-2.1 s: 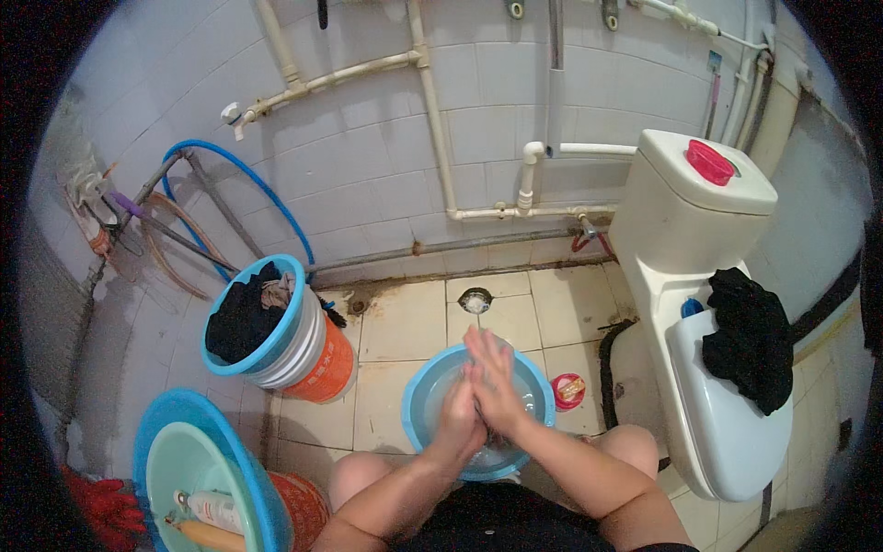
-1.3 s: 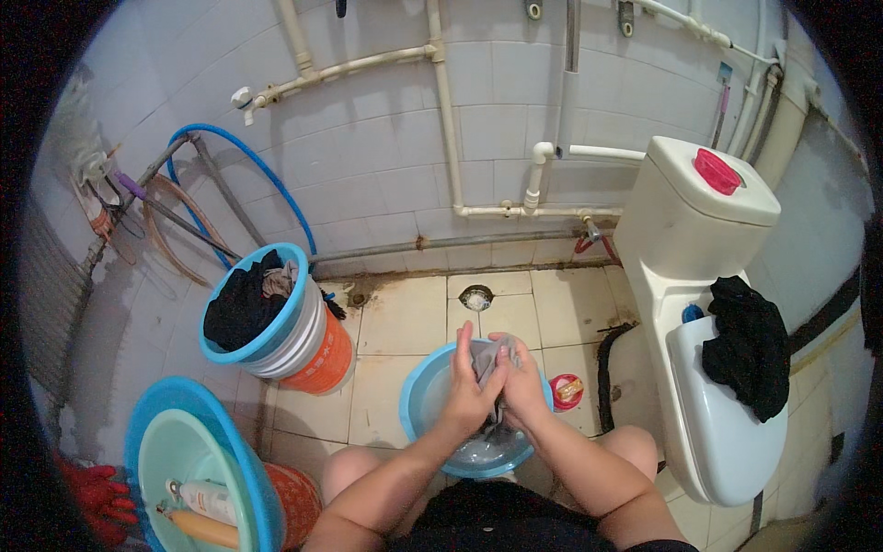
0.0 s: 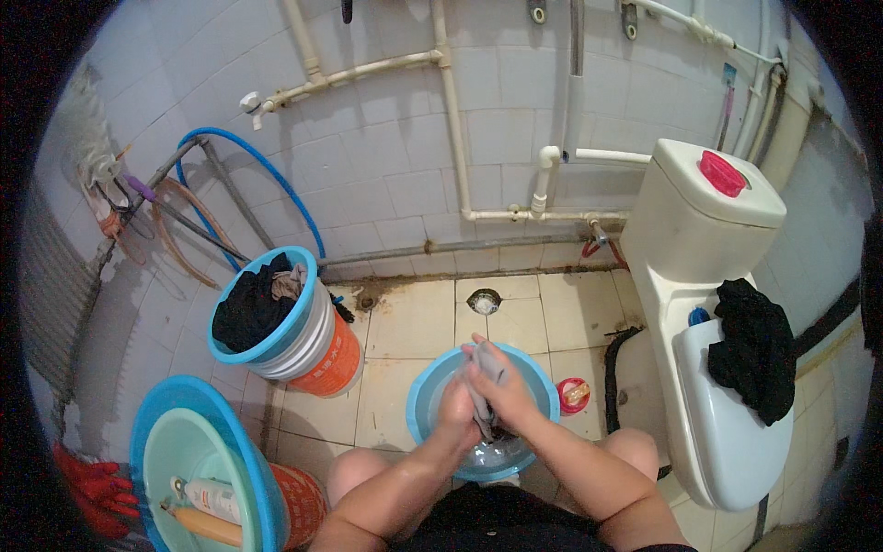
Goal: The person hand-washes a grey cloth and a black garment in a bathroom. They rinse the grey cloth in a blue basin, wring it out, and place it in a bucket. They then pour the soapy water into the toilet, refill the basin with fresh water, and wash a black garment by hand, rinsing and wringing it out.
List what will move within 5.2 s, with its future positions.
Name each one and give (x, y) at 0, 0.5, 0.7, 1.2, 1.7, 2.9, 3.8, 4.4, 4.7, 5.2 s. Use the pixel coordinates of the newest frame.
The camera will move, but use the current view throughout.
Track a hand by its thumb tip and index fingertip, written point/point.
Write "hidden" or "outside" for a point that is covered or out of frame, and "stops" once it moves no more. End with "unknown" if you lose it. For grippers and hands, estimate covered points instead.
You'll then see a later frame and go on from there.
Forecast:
grey cloth: (483, 393) (478, 386) (466, 398) (475, 391) (477, 392) (477, 372) (492, 391) (500, 386) stops
left hand: (470, 364)/(492, 356) (474, 364)/(489, 346) (456, 367)/(477, 349) (474, 372)/(489, 356) (463, 349)/(470, 347) (451, 343)/(468, 330) (486, 371)/(495, 357) (493, 374)/(497, 342) (493, 362)/(506, 346) (460, 350)/(474, 328)
right hand: (475, 365)/(472, 341) (475, 369)/(475, 339) (461, 391)/(454, 353) (474, 374)/(474, 339) (486, 358)/(484, 335) (473, 374)/(490, 329) (486, 369)/(478, 351) (513, 352)/(504, 339) (512, 350)/(503, 344) (513, 344)/(511, 337)

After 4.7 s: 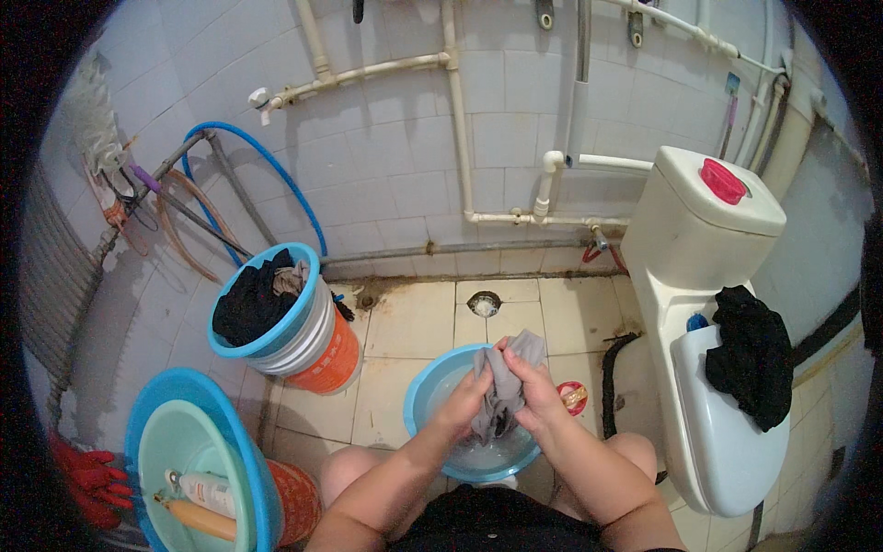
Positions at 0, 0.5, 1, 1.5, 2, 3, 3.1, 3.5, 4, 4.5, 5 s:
grey cloth: (501, 386) (494, 384) (489, 385) (486, 387) (485, 390) (488, 389) (489, 390) (493, 385) (477, 390) (526, 364) (493, 380)
left hand: (492, 362)/(505, 347) (460, 349)/(474, 328) (453, 348)/(469, 330) (454, 350)/(472, 330) (450, 350)/(473, 336) (456, 347)/(485, 337) (457, 347)/(485, 337) (468, 349)/(480, 329) (452, 337)/(467, 322) (482, 357)/(484, 335) (455, 340)/(475, 326)
right hand: (511, 350)/(502, 345) (512, 344)/(511, 338) (501, 355)/(503, 350) (496, 361)/(502, 352) (495, 361)/(501, 352) (500, 358)/(504, 352) (501, 357)/(503, 352) (496, 352)/(505, 340) (477, 388)/(485, 368) (553, 339)/(555, 320) (515, 366)/(515, 352)

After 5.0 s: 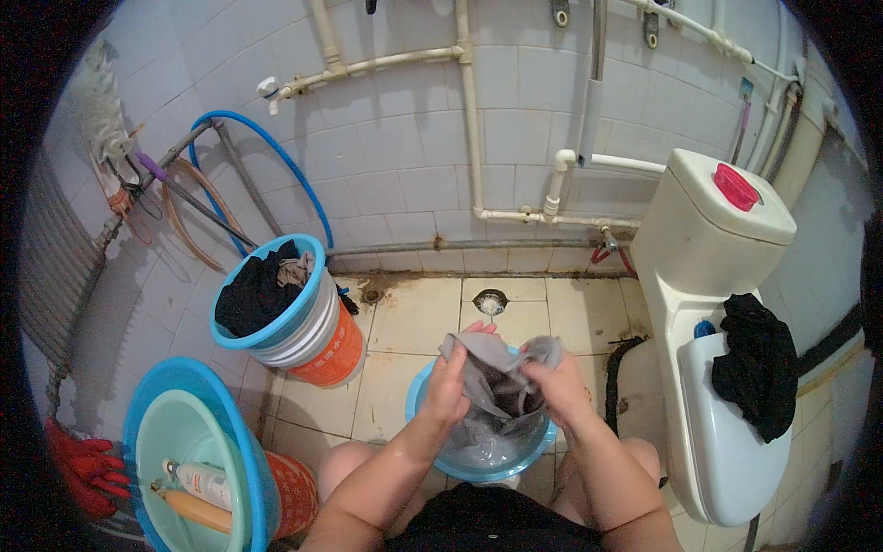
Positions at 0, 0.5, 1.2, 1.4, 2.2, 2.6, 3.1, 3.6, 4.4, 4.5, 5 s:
grey cloth: (499, 379) (498, 378) (497, 382) (491, 387) (492, 385) (492, 385) (494, 386) (507, 384) (484, 385) (497, 371) (480, 395)
left hand: (462, 337)/(483, 324) (461, 339)/(484, 329) (452, 338)/(477, 326) (450, 338)/(474, 329) (444, 336)/(466, 331) (446, 336)/(468, 332) (449, 336)/(470, 330) (502, 358)/(505, 349) (480, 368)/(490, 350) (490, 376)/(498, 358) (477, 364)/(483, 343)
right hand: (522, 366)/(522, 352) (520, 367)/(521, 351) (513, 371)/(513, 356) (497, 384)/(497, 369) (514, 365)/(516, 352) (514, 367)/(516, 354) (512, 367)/(514, 354) (506, 340)/(519, 342) (482, 370)/(486, 334) (503, 343)/(511, 310) (475, 383)/(475, 346)

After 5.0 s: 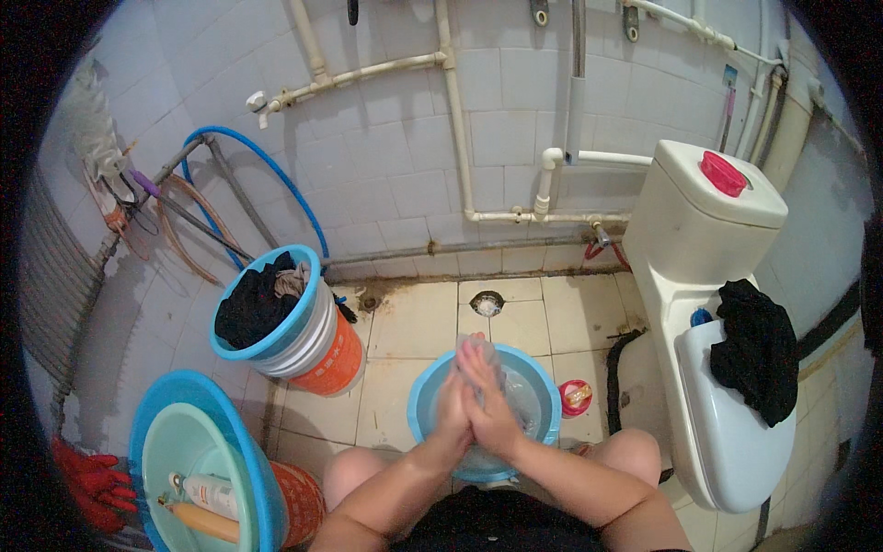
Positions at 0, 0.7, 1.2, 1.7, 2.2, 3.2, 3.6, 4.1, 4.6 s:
grey cloth: (476, 393) (509, 373) (497, 380) (487, 388) (510, 397) (480, 386) (472, 385) (480, 389) (506, 389)
left hand: (471, 363)/(476, 342) (492, 369)/(492, 358) (468, 348)/(479, 338) (465, 353)/(477, 351) (521, 400)/(508, 368) (455, 343)/(474, 336) (471, 363)/(490, 353) (472, 369)/(495, 359) (479, 369)/(506, 368)
right hand: (470, 382)/(468, 345) (542, 319)/(515, 324) (538, 326)/(525, 326) (509, 346)/(507, 343) (510, 346)/(516, 335) (506, 362)/(504, 329) (479, 373)/(480, 333) (484, 370)/(486, 334) (528, 318)/(512, 306)

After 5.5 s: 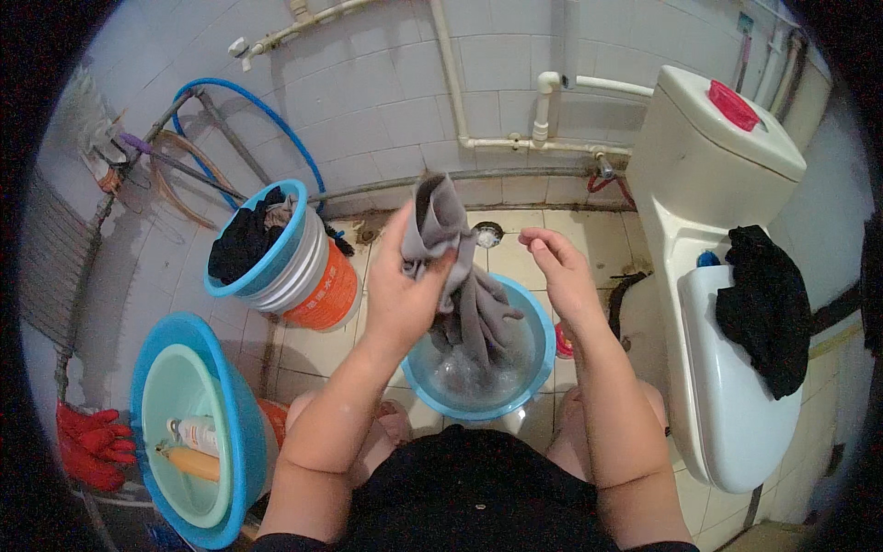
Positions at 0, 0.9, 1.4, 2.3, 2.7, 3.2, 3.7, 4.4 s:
grey cloth: (455, 276) (482, 365) (464, 328) (392, 225) (480, 286) (474, 324) (478, 311) (503, 296)
left hand: (452, 252)/(435, 210) (469, 382)/(474, 367) (450, 287)/(455, 284) (297, 158)/(329, 137) (419, 319)/(431, 319) (453, 299)/(470, 293) (444, 305)/(468, 307) (436, 286)/(482, 282)
right hand: (535, 241)/(522, 238) (513, 314)/(517, 295) (507, 329)/(514, 294) (491, 277)/(485, 268) (520, 248)/(504, 238) (523, 301)/(499, 290) (527, 273)/(495, 269) (549, 251)/(526, 235)

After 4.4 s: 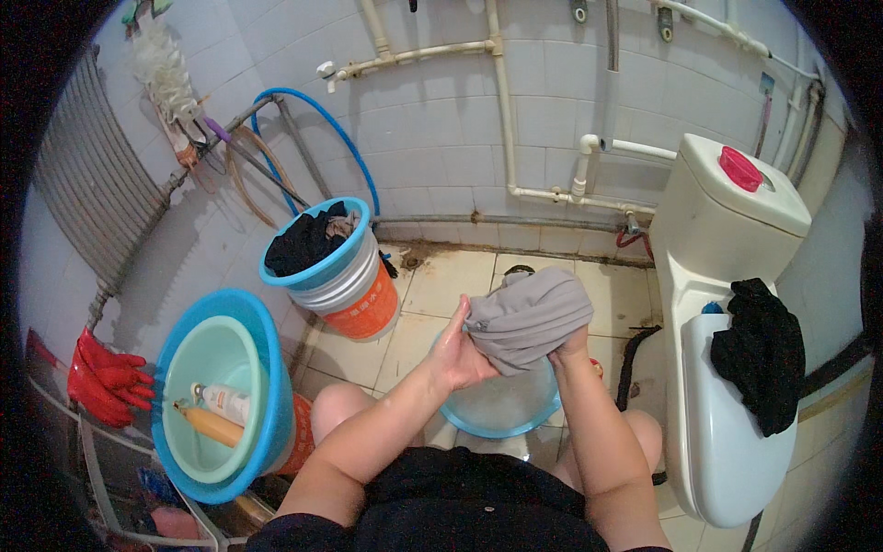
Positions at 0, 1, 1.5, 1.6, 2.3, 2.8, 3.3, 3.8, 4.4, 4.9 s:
grey cloth: (530, 320) (492, 326) (480, 323) (482, 324) (500, 337) (497, 351) (406, 277) (319, 235) stops
left hand: (476, 303)/(514, 307) (469, 315)/(485, 301) (447, 298)/(475, 303) (450, 302)/(474, 301) (493, 373)/(525, 347) (484, 377)/(508, 356) (358, 257)/(360, 253) (311, 231)/(307, 233) (486, 340)/(498, 328) (478, 349)/(488, 341)
right hand: (571, 287)/(554, 273) (516, 305)/(502, 303) (524, 301)/(507, 292) (525, 299)/(510, 290) (508, 303)/(494, 306) (497, 315)/(488, 318) (470, 314)/(469, 308) (475, 319)/(471, 316) (507, 318)/(499, 315) (707, 355)/(747, 291)

